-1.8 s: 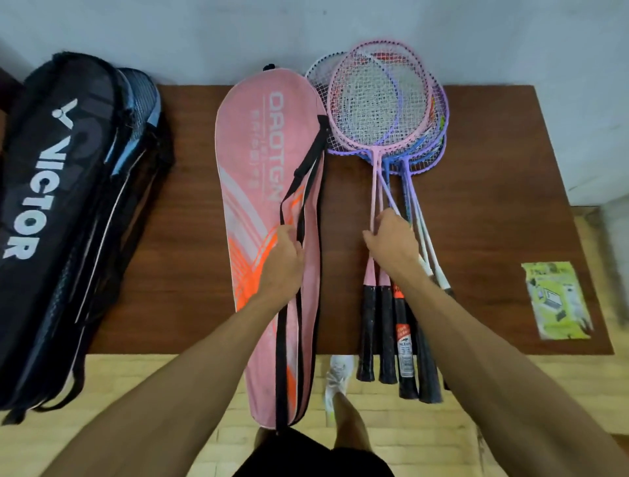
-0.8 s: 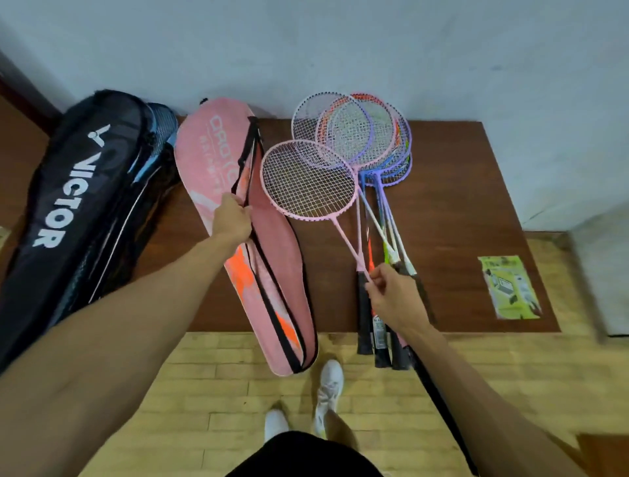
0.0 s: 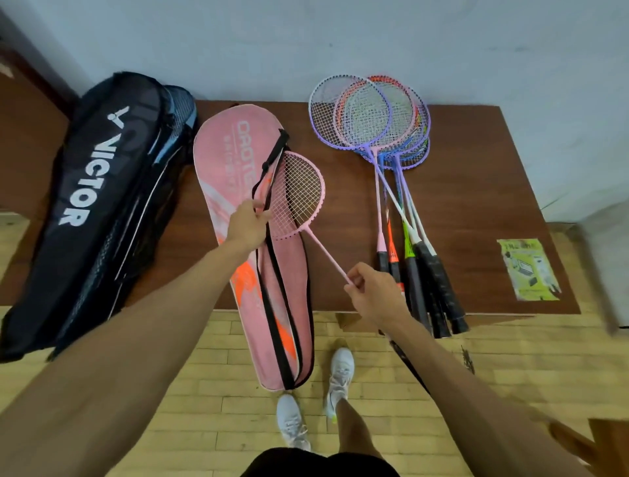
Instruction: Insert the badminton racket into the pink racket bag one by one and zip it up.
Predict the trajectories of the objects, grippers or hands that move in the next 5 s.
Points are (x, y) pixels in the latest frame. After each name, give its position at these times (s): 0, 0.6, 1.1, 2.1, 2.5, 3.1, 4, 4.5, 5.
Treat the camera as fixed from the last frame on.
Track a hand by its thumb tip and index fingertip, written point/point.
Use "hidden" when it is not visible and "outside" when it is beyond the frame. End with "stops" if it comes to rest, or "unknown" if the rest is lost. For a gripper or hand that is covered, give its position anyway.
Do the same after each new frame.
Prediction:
pink racket bag: (255, 236) (260, 230) (253, 226) (247, 209) (239, 204) (238, 206) stops
pink badminton racket: (322, 248) (296, 204) (291, 207) (277, 214) hidden hidden hidden hidden hidden
purple and white badminton racket: (386, 185) (386, 185) (386, 185) (386, 185) (386, 185) (386, 185) (379, 182) (351, 178) (340, 205)
left hand: (268, 210)/(261, 204) (282, 210)/(282, 204) (284, 230)/(275, 217) (257, 244)/(259, 241) (241, 239)/(243, 234) (262, 257)/(263, 251) (355, 203)/(355, 205) (302, 215)/(303, 213) (268, 252)/(257, 247)
right hand: (346, 284)/(348, 281) (303, 218)/(301, 216) (327, 250)/(333, 248) (288, 254)/(292, 251) (249, 273)/(249, 268) (305, 266)/(305, 263) (396, 208)/(399, 208) (369, 207)/(371, 208) (342, 239)/(343, 246)

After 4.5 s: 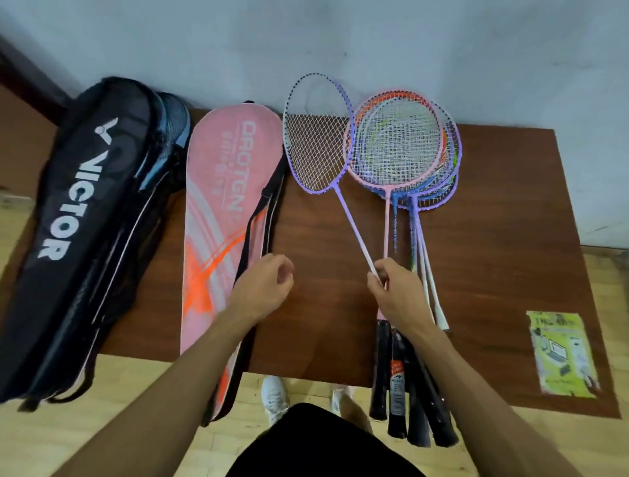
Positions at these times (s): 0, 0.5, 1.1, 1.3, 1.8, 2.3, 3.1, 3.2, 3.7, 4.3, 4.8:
pink racket bag: (228, 246) (226, 246) (227, 244) (227, 246) (226, 246) (226, 252) (243, 264) (244, 265) (223, 263) (211, 253) (214, 250)
purple and white badminton racket: (354, 226) (328, 265) (319, 276) (318, 276) (322, 280) (333, 286) (353, 325) (340, 317) (271, 264) (251, 275) (237, 299)
left hand: (289, 276)/(291, 272) (251, 308)/(240, 298) (247, 307)/(244, 298) (252, 308)/(243, 296) (248, 306)/(242, 298) (238, 303)/(236, 304) (249, 277)/(248, 275) (252, 281)/(250, 279) (233, 295)/(228, 293) (230, 293)/(228, 287) (227, 293)/(224, 289)
right hand: (369, 273)/(371, 274) (331, 313)/(333, 320) (329, 322)/(330, 328) (329, 322)/(329, 328) (331, 324)/(332, 328) (346, 335)/(345, 342) (376, 379)/(382, 392) (364, 368)/(368, 378) (281, 297)/(282, 285) (254, 325)/(268, 316) (233, 325)/(243, 318)

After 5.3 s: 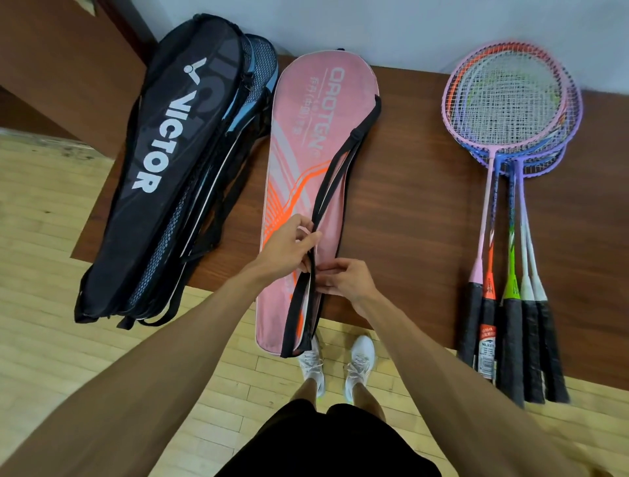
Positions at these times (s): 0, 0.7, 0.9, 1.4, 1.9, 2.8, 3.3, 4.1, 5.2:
pink racket bag: (309, 195) (304, 201) (310, 203) (311, 192) (304, 200) (312, 179) (308, 183) (308, 200) (309, 191)
left hand: (319, 231)/(314, 230) (305, 279)/(301, 264) (314, 267)/(310, 262) (315, 256)/(307, 253) (314, 233)/(316, 232) (370, 113)/(363, 114) (354, 115)/(363, 98) (356, 131)/(357, 115) (323, 241)/(323, 216)
right hand: (316, 280)/(317, 271) (324, 286)/(321, 279) (320, 302)/(317, 295) (314, 304)/(309, 301) (369, 238)/(366, 236) (385, 125)/(387, 116) (374, 125)/(376, 128) (357, 204)/(355, 206) (337, 269)/(333, 270)

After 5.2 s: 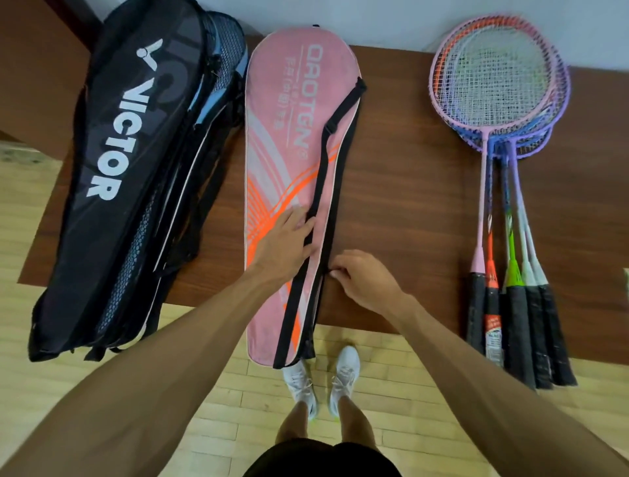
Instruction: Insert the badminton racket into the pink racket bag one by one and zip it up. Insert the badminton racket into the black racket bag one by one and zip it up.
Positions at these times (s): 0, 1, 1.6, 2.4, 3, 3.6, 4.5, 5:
black Victor racket bag: (114, 167) (114, 167) (114, 167) (114, 167) (114, 167) (114, 167) (138, 177) (143, 179)
left hand: (315, 241)/(312, 213) (329, 367)/(305, 313) (320, 347)/(309, 315) (290, 359)/(305, 328) (272, 330)/(282, 310) (326, 224)/(331, 216) (128, 226)/(121, 216) (110, 201)/(118, 197)
right hand: (333, 270)/(328, 272) (337, 302)/(336, 304) (335, 340)/(333, 341) (315, 378)/(311, 368) (330, 338)/(327, 329) (400, 233)/(388, 226) (211, 194)/(209, 191) (232, 190)/(227, 187)

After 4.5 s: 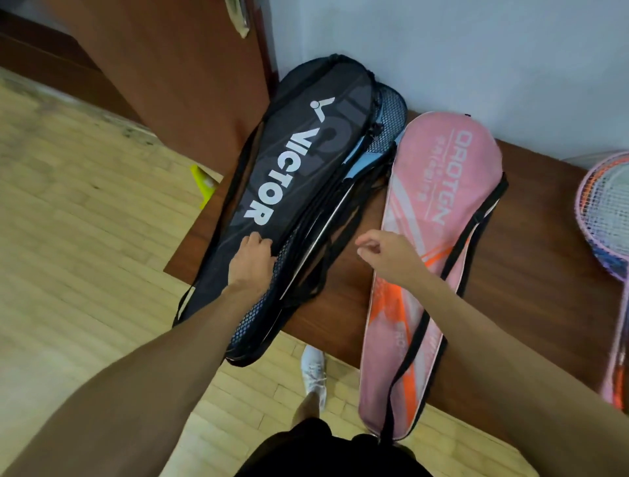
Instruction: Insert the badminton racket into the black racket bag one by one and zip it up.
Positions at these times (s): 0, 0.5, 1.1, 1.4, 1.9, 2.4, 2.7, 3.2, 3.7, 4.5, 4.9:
pink badminton racket: (623, 320) (623, 320) (623, 320) (623, 320) (623, 324) outside outside outside (618, 384) (554, 344) (563, 350)
black Victor racket bag: (270, 202) (294, 218) (537, 329) (570, 343) (551, 318) (558, 334) (556, 372) (567, 403) (545, 371) (527, 315) (549, 321)
left hand: (273, 253)/(267, 241) (293, 241)/(297, 238) (551, 334)/(552, 326) (557, 376)/(564, 367) (544, 372)/(541, 350) (556, 368)/(548, 350) (560, 392)/(569, 394) (580, 434)/(576, 415) (545, 410)/(542, 387) (530, 369)/(526, 352) (501, 418)/(492, 402)
right hand: (361, 251)/(356, 246) (396, 260)/(387, 253) (611, 360)/(597, 348) outside (610, 372)/(614, 369) outside outside outside (624, 417)/(613, 427) (549, 391)/(552, 388) (529, 426)/(541, 417)

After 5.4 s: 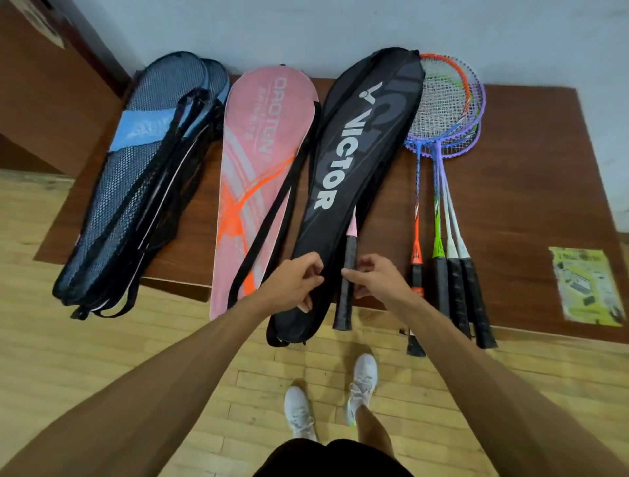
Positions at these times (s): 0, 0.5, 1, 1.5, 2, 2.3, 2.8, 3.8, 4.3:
pink badminton racket: (353, 221) hidden hidden hidden hidden hidden (338, 258) hidden hidden
black Victor racket bag: (334, 192) (332, 199) (341, 200) (355, 192) (350, 189) (335, 191) (351, 218) (372, 247) (342, 237)
orange and blue badminton racket: (417, 192) (417, 192) (417, 192) (417, 192) (416, 195) (419, 196) (455, 213) (451, 276) (387, 225)
left hand: (320, 276)/(317, 275) (319, 269)/(314, 267) (353, 263)/(356, 261) (372, 215)/(357, 199) (361, 208)/(358, 194) (347, 211)/(346, 196) (344, 225)/(345, 204) (377, 235)/(377, 219) (353, 240)/(350, 214)
right hand: (340, 272)/(349, 267) (328, 269)/(332, 266) (404, 256)/(402, 252) (428, 209)/(440, 212) (407, 209)/(419, 212) (406, 208)/(416, 220) (447, 237)/(457, 241) (467, 321)/(468, 333) (389, 249)/(388, 258)

